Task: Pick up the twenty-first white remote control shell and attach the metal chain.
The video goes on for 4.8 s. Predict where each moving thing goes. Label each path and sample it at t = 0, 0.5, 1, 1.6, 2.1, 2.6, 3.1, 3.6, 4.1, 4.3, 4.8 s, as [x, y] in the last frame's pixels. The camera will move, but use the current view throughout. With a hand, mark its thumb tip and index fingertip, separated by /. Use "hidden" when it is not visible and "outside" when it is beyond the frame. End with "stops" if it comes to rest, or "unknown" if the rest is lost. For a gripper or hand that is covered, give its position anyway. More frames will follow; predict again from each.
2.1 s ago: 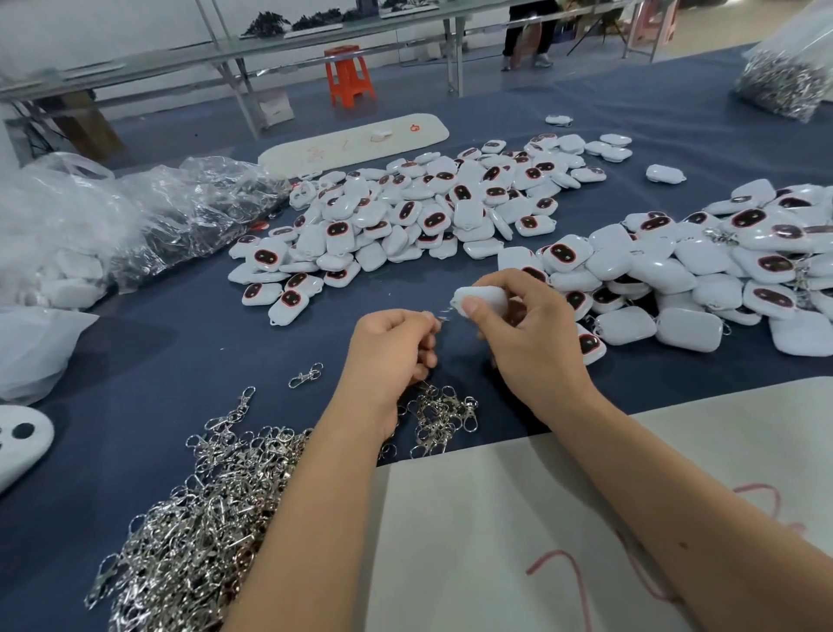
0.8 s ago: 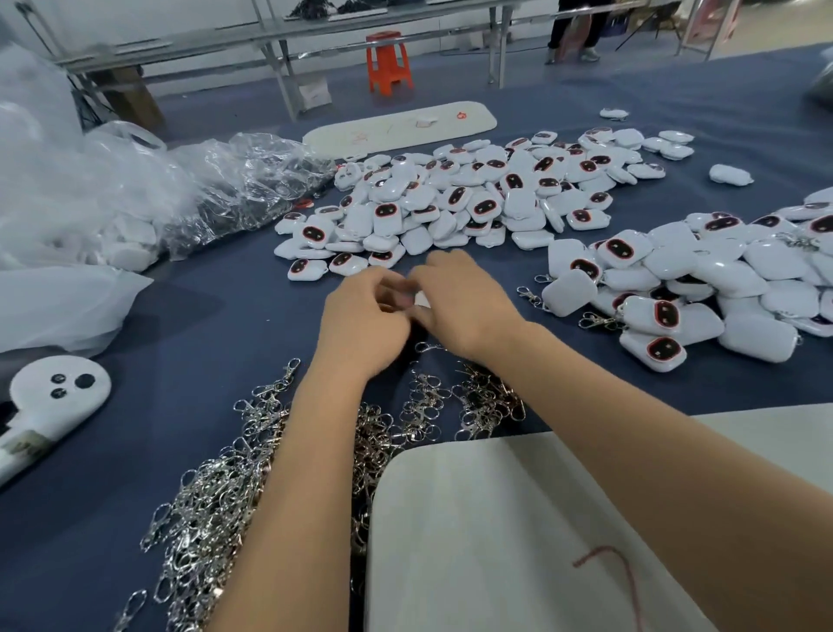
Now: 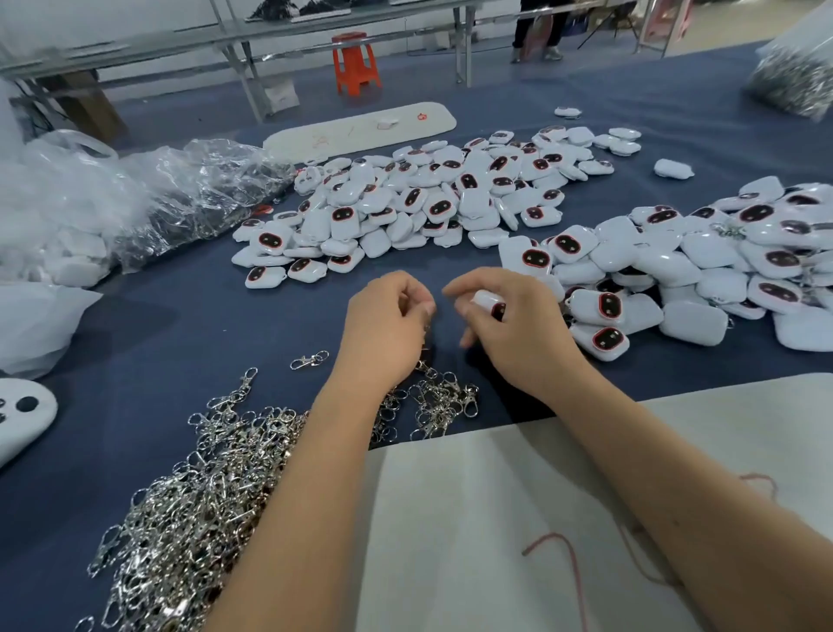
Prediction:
white remote control shell: [489, 304] [498, 305] [496, 305] [495, 305] [497, 306] [495, 312] [511, 297] [497, 288] [505, 297] stops
metal chain clasp: [427, 326] [449, 301] [447, 297] [450, 303] [450, 307] [458, 313] [457, 302] [458, 312] [471, 329] [472, 330] [480, 328]
left hand: [422, 307]/[431, 311] [443, 301]/[433, 289] [444, 310]/[430, 297] [438, 312]/[447, 313] [435, 309]/[447, 315] [432, 303]/[446, 316] [444, 288]/[456, 297] [442, 302]/[449, 314] [453, 314]/[458, 324] stops
right hand: [464, 301]/[451, 297] [459, 304]/[455, 308] [457, 304]/[451, 300] [467, 302]/[454, 299] [461, 306]/[454, 305] [469, 304]/[460, 305] [465, 284]/[460, 291] [483, 289]/[494, 273] [490, 277]/[491, 291] [489, 280]/[489, 290] [495, 276]/[491, 287]

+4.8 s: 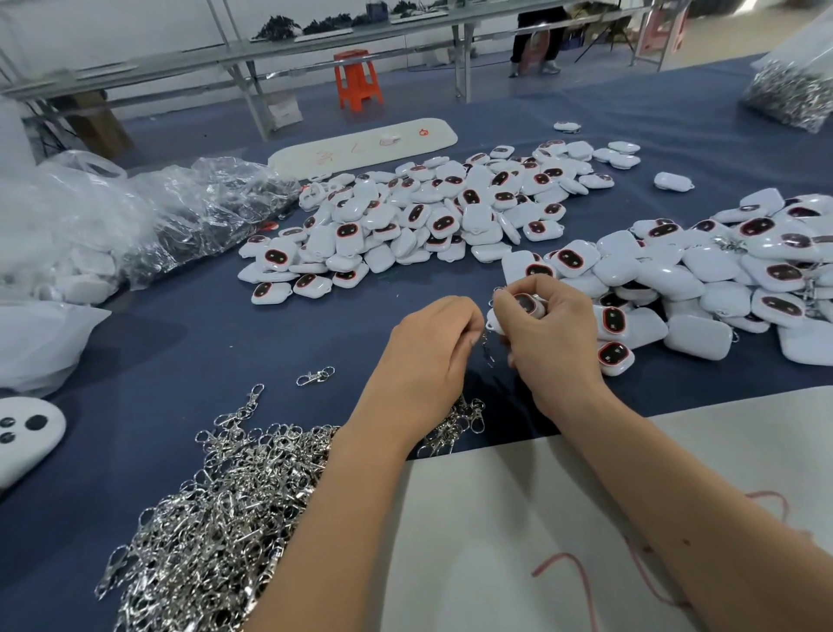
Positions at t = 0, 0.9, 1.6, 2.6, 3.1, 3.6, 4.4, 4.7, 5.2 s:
white remote control shell: [515, 311] [511, 313] [496, 300] [480, 291] [485, 298] [480, 285] [478, 296] stops
metal chain clasp: [485, 344] [477, 337] [464, 325] [450, 303] [453, 326] [451, 290] [444, 311] [447, 294] [443, 300]
left hand: [464, 331]/[469, 341] [463, 322]/[473, 329] [446, 316]/[459, 320] [442, 301]/[441, 294] [440, 317]/[455, 317] [448, 300]/[447, 291] [425, 310]/[446, 304] [443, 302]/[437, 292] [432, 300]/[438, 291]
right hand: [499, 291]/[496, 302] [496, 290]/[501, 306] [479, 297]/[479, 293] [473, 302]/[472, 281] [475, 299]/[468, 298] [478, 301]/[466, 273] [468, 312]/[462, 288] [474, 306]/[463, 274] [473, 309]/[462, 279]

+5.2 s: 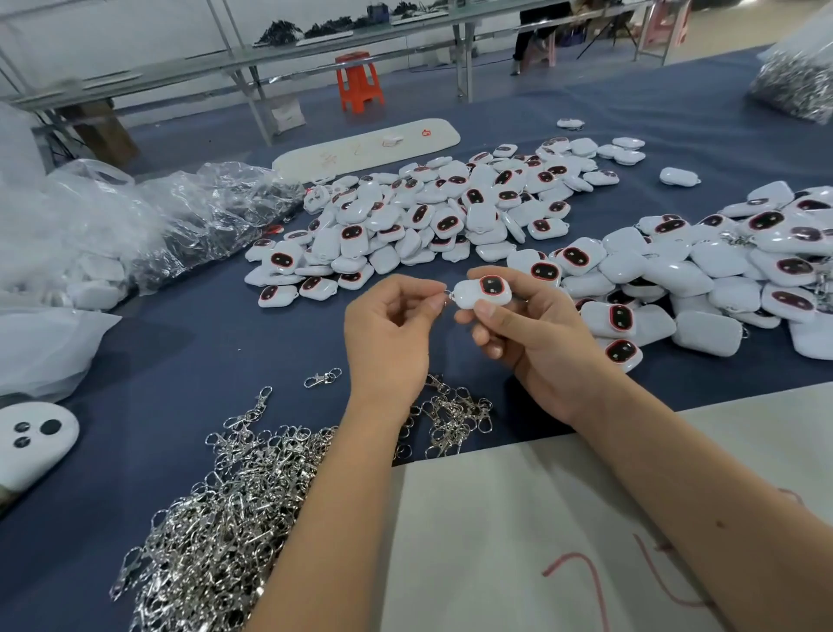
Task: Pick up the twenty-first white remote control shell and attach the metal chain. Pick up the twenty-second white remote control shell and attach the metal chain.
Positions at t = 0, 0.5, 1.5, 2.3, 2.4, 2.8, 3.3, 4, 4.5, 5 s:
white remote control shell: [482, 292] [503, 283] [498, 326] stops
metal chain clasp: [448, 300] [485, 314] hidden hidden hidden hidden hidden hidden hidden hidden
metal chain clasp: hidden hidden hidden [458, 404] [454, 371] [442, 327] [454, 331] stops
left hand: [437, 300]/[443, 291] [443, 304]/[448, 289] [490, 333]/[504, 327] [460, 404]/[451, 393] [453, 371]/[439, 370] [428, 334]/[434, 324] [449, 329]/[453, 325] [449, 324]/[454, 328] [446, 321]/[455, 323] [444, 325]/[453, 333]
right hand: [479, 308]/[467, 279] [491, 284]/[496, 276] [502, 242]/[480, 227] [472, 313]/[486, 338] [462, 311]/[483, 339] [449, 333]/[448, 336] [466, 326]/[455, 321] stops

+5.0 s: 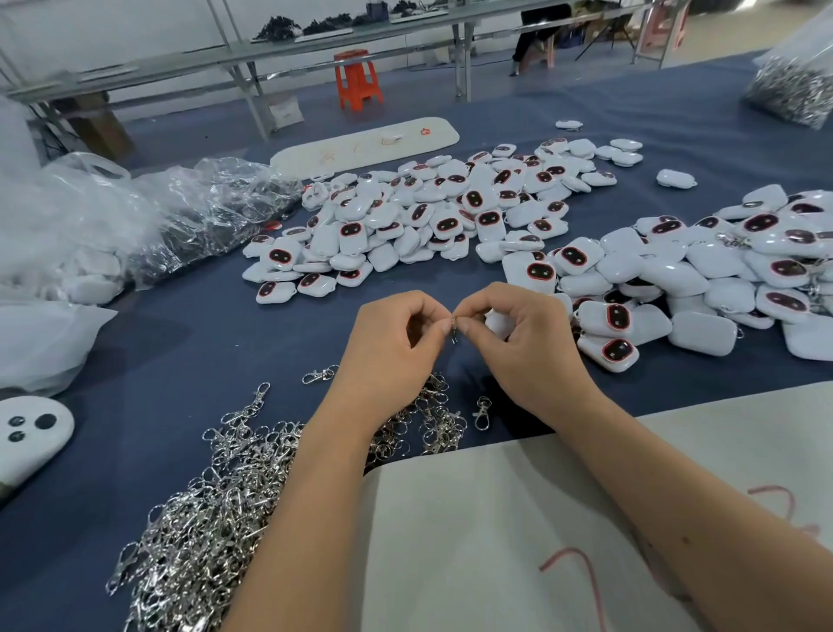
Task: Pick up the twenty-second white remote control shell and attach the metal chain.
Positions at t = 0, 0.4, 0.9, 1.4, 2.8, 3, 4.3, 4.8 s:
white remote control shell: hidden hidden hidden hidden hidden hidden [513, 312] [486, 308]
metal chain clasp: [453, 332] [454, 324] [460, 312] [459, 323] [461, 335] [463, 336] [462, 315] [473, 329]
left hand: [443, 322]/[452, 330] [443, 325]/[450, 329] [448, 314]/[458, 312] [443, 321]/[453, 326] [445, 327]/[454, 331] [449, 329]/[457, 333] [449, 298]/[460, 307] [436, 323]/[454, 332]
right hand: [463, 323]/[458, 323] [466, 316]/[460, 316] [468, 311]/[455, 306] [472, 315]/[458, 315] [468, 321]/[459, 322] [466, 323]/[460, 323] [471, 302]/[466, 305] [488, 291]/[472, 284]

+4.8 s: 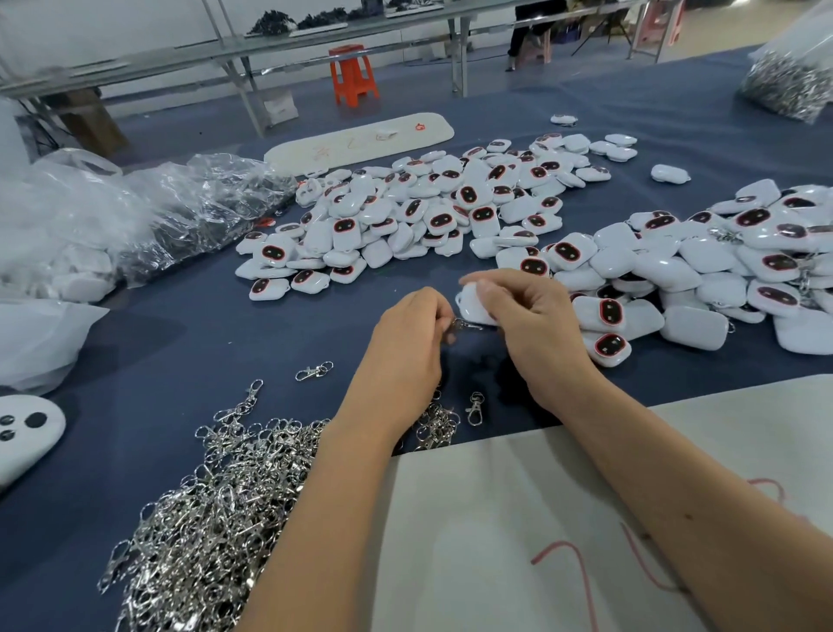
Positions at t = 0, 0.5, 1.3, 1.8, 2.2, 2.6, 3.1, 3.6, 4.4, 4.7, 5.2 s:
white remote control shell: [479, 304] [489, 309] [497, 305] [471, 295] [471, 301] [473, 291] [470, 296] [479, 288] [478, 290] [474, 292] [481, 287]
metal chain clasp: [466, 324] [467, 335] [472, 317] [455, 310] [440, 330] [446, 305] [437, 301] [447, 290] [445, 292] [440, 298] [448, 293]
left hand: [429, 319]/[447, 328] [441, 321]/[454, 332] [460, 311]/[469, 310] [439, 295]/[445, 291] [414, 319]/[436, 323] [435, 297]/[441, 290] [422, 296]/[436, 296] [432, 293]/[440, 285] [433, 296]/[442, 292] [431, 303]/[438, 295] [439, 296]/[442, 287]
right hand: [481, 286]/[465, 279] [482, 288]/[473, 307] [492, 288]/[479, 302] [464, 290]/[455, 288] [448, 318]/[453, 296] [462, 307]/[452, 275] [456, 307]/[451, 284] [468, 293]/[461, 275] [464, 297]/[461, 275] [457, 303]/[456, 281] [465, 296]/[464, 273]

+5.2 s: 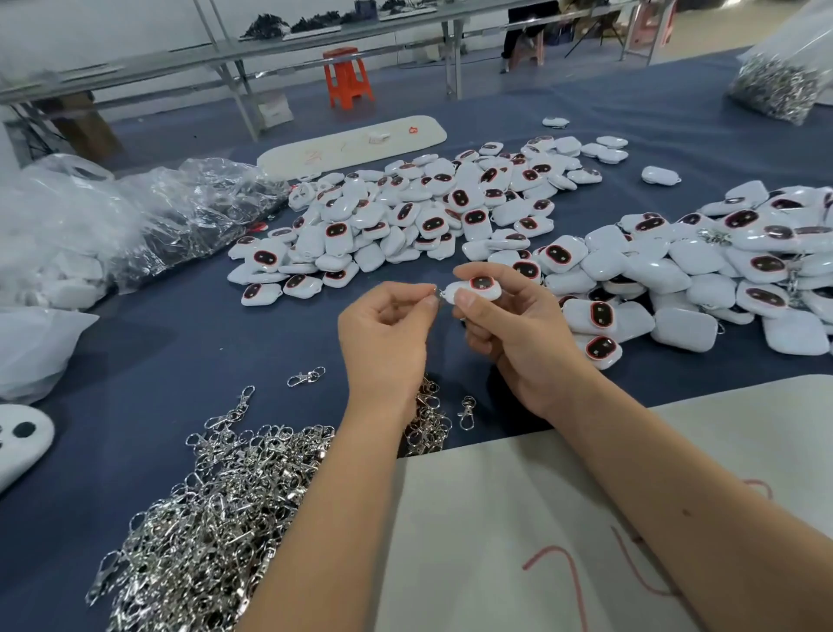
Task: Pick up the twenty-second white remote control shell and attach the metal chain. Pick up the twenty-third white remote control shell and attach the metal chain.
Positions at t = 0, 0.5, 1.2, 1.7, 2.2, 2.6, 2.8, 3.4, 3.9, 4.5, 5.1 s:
white remote control shell: [472, 291] [512, 269] [526, 271] stops
white remote control shell: hidden hidden hidden [360, 292] [474, 321] [485, 317] [485, 318] [484, 316] [489, 315] [480, 318] [487, 313]
metal chain clasp: [306, 377] [306, 377] [306, 377] [317, 370] [376, 338] [427, 329] [423, 328] [418, 319] [425, 315] [430, 323] [433, 323]
left hand: [430, 301]/[433, 291] [418, 305]/[422, 290] [284, 344]/[266, 322] [320, 382]/[318, 363] [375, 328]/[380, 328] [418, 323]/[421, 321] [415, 316]/[418, 316] [411, 312]/[414, 313] [416, 313]/[419, 316] [418, 315]/[422, 317] [418, 317]/[429, 317]
right hand: [456, 300]/[455, 277] [484, 282]/[519, 244] [338, 312]/[298, 264] [388, 299]/[354, 286] [423, 322]/[414, 316] [435, 317]/[431, 317] [435, 319]/[431, 319] [444, 309]/[434, 308] [440, 311]/[436, 311] [438, 315]/[433, 314] [443, 310]/[436, 311]

